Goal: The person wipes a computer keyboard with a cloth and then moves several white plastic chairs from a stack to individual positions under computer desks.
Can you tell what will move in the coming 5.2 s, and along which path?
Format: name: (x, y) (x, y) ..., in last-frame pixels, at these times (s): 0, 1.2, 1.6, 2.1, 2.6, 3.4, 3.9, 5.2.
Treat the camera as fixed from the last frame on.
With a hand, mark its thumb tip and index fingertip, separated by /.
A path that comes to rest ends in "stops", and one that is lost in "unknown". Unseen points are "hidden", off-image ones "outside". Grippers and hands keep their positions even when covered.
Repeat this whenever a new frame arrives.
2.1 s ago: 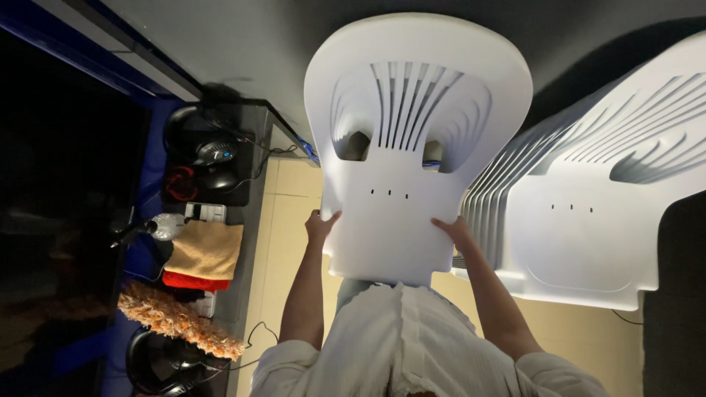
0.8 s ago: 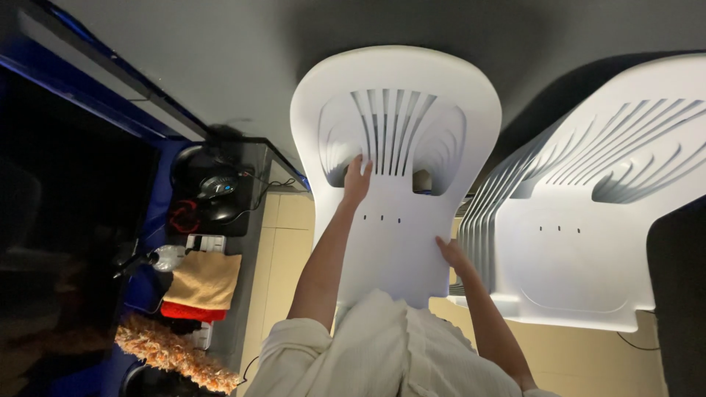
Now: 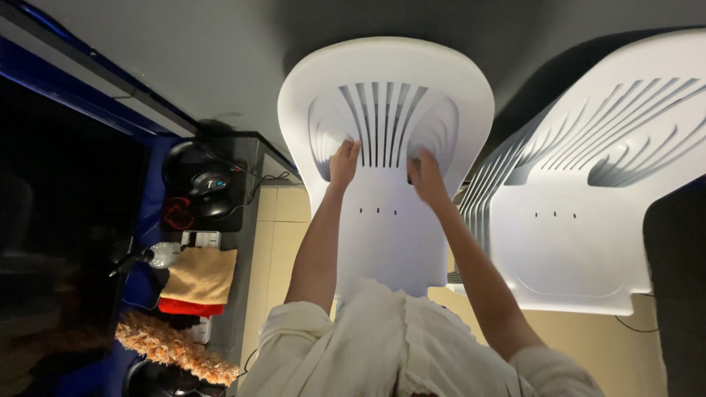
white plastic chair: (381, 187) (379, 183) (382, 189) (367, 272) outside outside outside outside
left hand: (359, 142)/(355, 149) (358, 141)/(354, 151) (358, 142)/(352, 153) (322, 222)/(320, 200) outside outside outside outside
right hand: (408, 162)/(415, 150) (405, 131)/(408, 137) (420, 134)/(418, 143) (414, 223)/(417, 207) (423, 371)/(421, 353) outside outside outside

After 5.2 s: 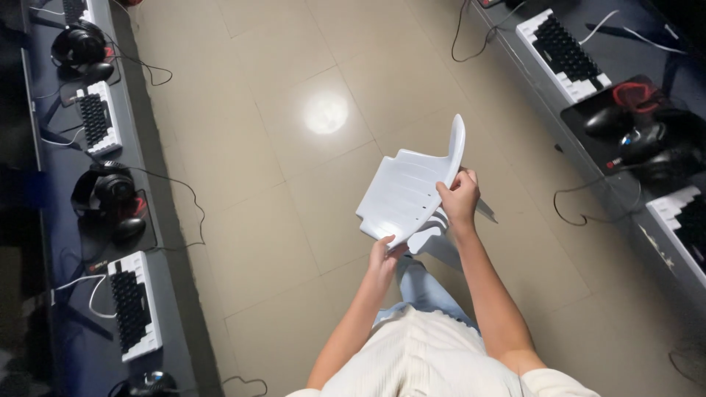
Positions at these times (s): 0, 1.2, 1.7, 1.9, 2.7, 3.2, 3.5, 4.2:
white plastic chair: (419, 204) (366, 41) outside outside outside outside outside outside
left hand: (391, 235)/(394, 236) (353, 54)/(361, 58) outside outside outside outside outside outside
right hand: (440, 184)/(453, 190) (407, 6)/(427, 12) outside outside outside outside outside outside

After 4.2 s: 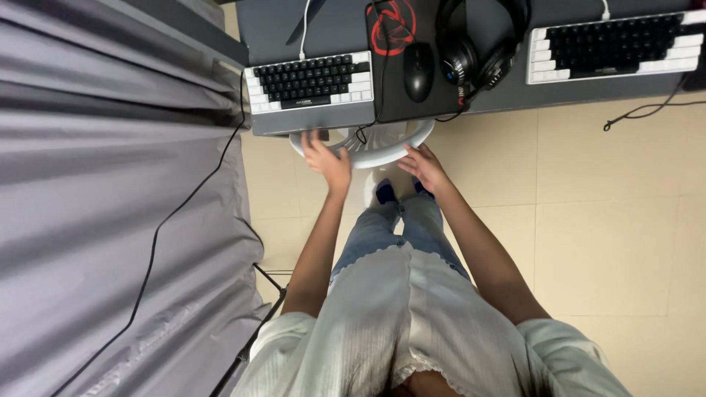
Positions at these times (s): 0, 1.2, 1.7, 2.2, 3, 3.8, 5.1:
left hand: (342, 148)/(311, 130) outside outside outside outside outside outside
right hand: (408, 145)/(404, 142) outside outside outside outside outside outside

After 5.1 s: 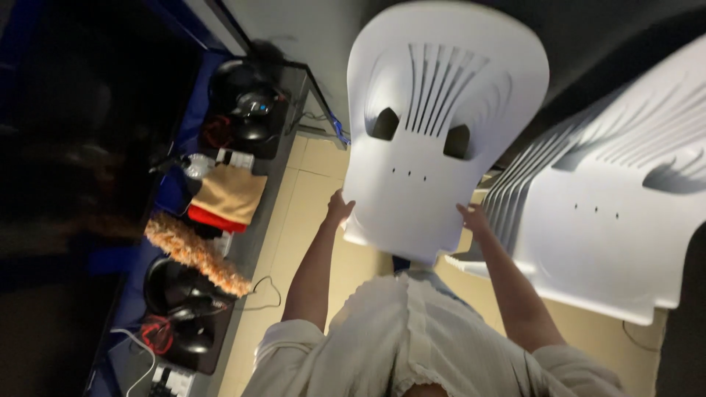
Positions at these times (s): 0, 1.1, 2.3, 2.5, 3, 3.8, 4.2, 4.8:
white plastic chair: (416, 154) (409, 148) (399, 139) (401, 140) (394, 171) outside outside outside
left hand: (357, 199)/(340, 184) (352, 196)/(331, 190) (395, 54)/(387, 75) (395, 52)/(386, 73) (369, 63)/(361, 76) outside/(203, 396) outside outside
right hand: (454, 205)/(464, 203) (445, 203)/(453, 212) (448, 122)/(461, 103) (453, 74)/(458, 76) (462, 82)/(449, 92) (408, 388)/(406, 375) outside outside

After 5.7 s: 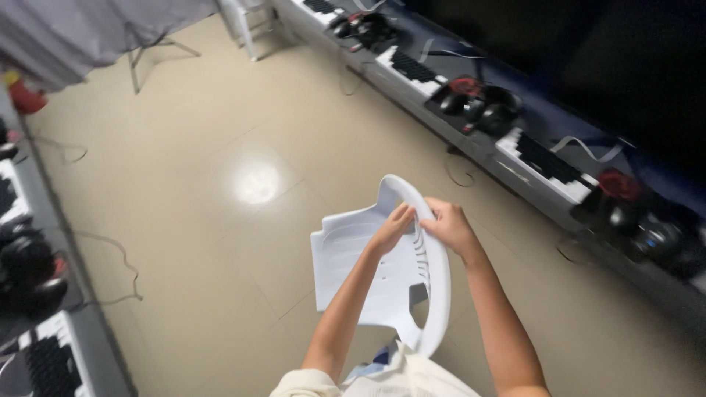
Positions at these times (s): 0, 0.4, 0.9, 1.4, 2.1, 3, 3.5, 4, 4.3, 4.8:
white plastic chair: (392, 265) (368, 227) (336, 161) (288, 103) (272, 54) (275, 55) (281, 51) (290, 57) (284, 43) (283, 35)
left hand: (411, 208)/(420, 206) (362, 192)/(361, 175) (297, 125)/(297, 102) (230, 50)/(231, 26) outside outside outside outside outside outside
right hand: (422, 221)/(417, 210) (356, 160)/(353, 149) (300, 85)/(300, 77) (250, 21)/(255, 10) outside outside outside outside/(257, 1) outside outside

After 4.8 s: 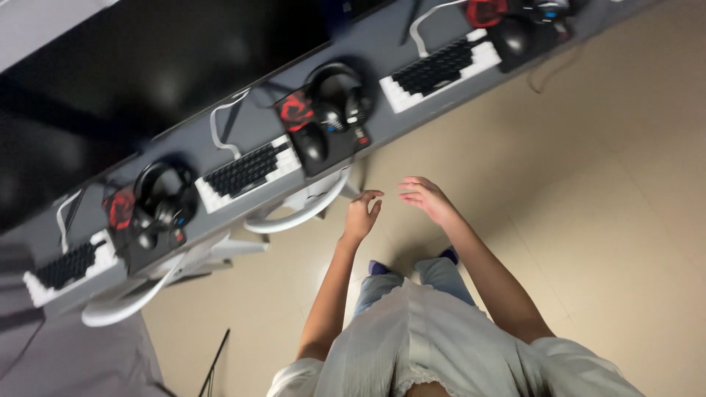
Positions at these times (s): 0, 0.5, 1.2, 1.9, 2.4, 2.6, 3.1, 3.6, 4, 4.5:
left hand: (380, 202)/(381, 193) (559, 172)/(563, 167) outside outside outside outside outside outside outside outside
right hand: (414, 182)/(405, 179) (604, 186)/(593, 177) outside outside outside outside outside outside outside outside

